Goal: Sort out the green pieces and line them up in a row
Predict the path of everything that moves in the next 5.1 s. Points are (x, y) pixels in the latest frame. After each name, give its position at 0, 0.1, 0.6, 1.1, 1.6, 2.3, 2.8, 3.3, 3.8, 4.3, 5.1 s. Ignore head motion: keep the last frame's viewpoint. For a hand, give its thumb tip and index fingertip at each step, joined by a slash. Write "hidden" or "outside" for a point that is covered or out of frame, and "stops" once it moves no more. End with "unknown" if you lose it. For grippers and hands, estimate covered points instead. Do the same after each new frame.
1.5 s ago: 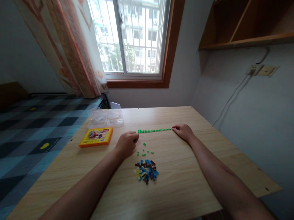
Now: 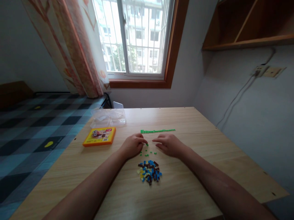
small green brick: (147, 145) (147, 145) (155, 144) (157, 143) (158, 142) (177, 129) stops
right hand: (158, 144)/(153, 142) (155, 148)/(149, 144) (157, 146)/(155, 147) (159, 144)/(156, 144) (160, 141)/(159, 143) (178, 129)/(177, 129) (178, 129)/(177, 130) (178, 129)/(176, 130) (178, 129)/(176, 129) (164, 135)/(162, 137) (154, 145)/(152, 145)

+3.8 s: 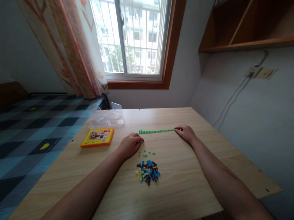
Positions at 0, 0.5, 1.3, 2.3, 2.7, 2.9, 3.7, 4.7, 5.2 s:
small green brick: (143, 142) (143, 143) (149, 145) (177, 129) stops
left hand: (140, 142)/(144, 143) (142, 141)/(142, 143) (142, 142)/(144, 143) (142, 141)/(143, 144) (142, 141)/(143, 144) (142, 141)/(143, 143) (141, 141)/(143, 142) (143, 149)/(141, 148) (140, 152)/(140, 151)
right hand: (176, 129)/(175, 130) (162, 136)/(161, 137) (152, 146)/(150, 146) (178, 129)/(177, 129) (177, 129)/(176, 130) (177, 129)/(176, 130) (177, 130)/(176, 129) (160, 130)/(160, 137) (147, 153)/(146, 154)

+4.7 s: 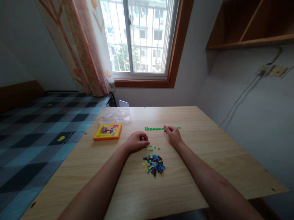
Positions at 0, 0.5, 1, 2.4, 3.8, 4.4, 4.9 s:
tiny green brick: (146, 148) (146, 148) (147, 143) stops
right hand: (165, 126)/(165, 133) (153, 147)/(151, 148) (154, 144)/(156, 147) (155, 144)/(153, 145) (154, 151)/(152, 151) (159, 140)/(158, 142) (158, 141)/(155, 142)

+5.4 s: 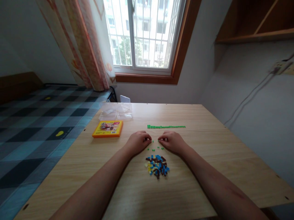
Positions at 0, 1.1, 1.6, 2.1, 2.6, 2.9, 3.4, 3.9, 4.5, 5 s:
tiny green piece: (162, 149) (162, 148) (162, 142) (156, 142) stops
left hand: (150, 141)/(151, 142) (151, 142)/(154, 140) (152, 143)/(157, 142) (148, 139)/(153, 141) (148, 139)/(153, 140) (148, 139)/(153, 140) (150, 141)/(155, 142) (146, 138)/(154, 137) (146, 137)/(152, 136) (146, 138)/(151, 138)
right hand: (160, 141)/(158, 141) (165, 148)/(163, 152) (164, 142)/(163, 147) (159, 143)/(156, 144) (158, 143)/(153, 142) (158, 144)/(153, 144) (164, 142)/(157, 143) (164, 144)/(159, 145) (166, 143)/(163, 145) (172, 142)/(169, 144)

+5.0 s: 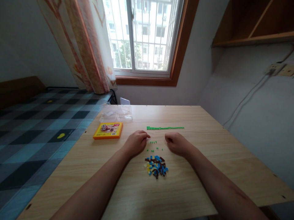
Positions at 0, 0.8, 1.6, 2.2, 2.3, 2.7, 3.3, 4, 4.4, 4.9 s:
tiny green piece: (156, 142) (172, 136) (182, 133) (186, 129) (186, 129) (186, 128) (184, 127) stops
right hand: (170, 142)/(168, 145) (175, 137)/(173, 138) (183, 132)/(182, 133) (191, 128)/(188, 126) (190, 130)/(188, 129) (189, 129)/(187, 128) (187, 127)/(184, 127) (187, 127)/(185, 127) (187, 126)/(185, 126) (160, 143)/(155, 142)

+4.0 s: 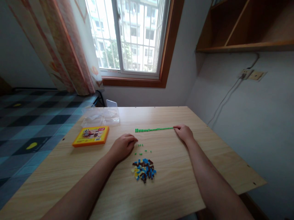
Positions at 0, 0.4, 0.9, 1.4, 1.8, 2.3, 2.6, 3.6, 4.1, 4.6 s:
tiny green piece: (142, 145) (142, 145) (142, 145) (148, 144) (154, 138) (176, 135) (176, 128) (173, 128) stops
right hand: (175, 128)/(174, 128) (176, 128)/(174, 127) (148, 146)/(144, 145) (149, 145)/(149, 146) (155, 138)/(154, 139) (177, 135)/(176, 137) (177, 128)/(176, 129) (174, 128)/(172, 128) stops

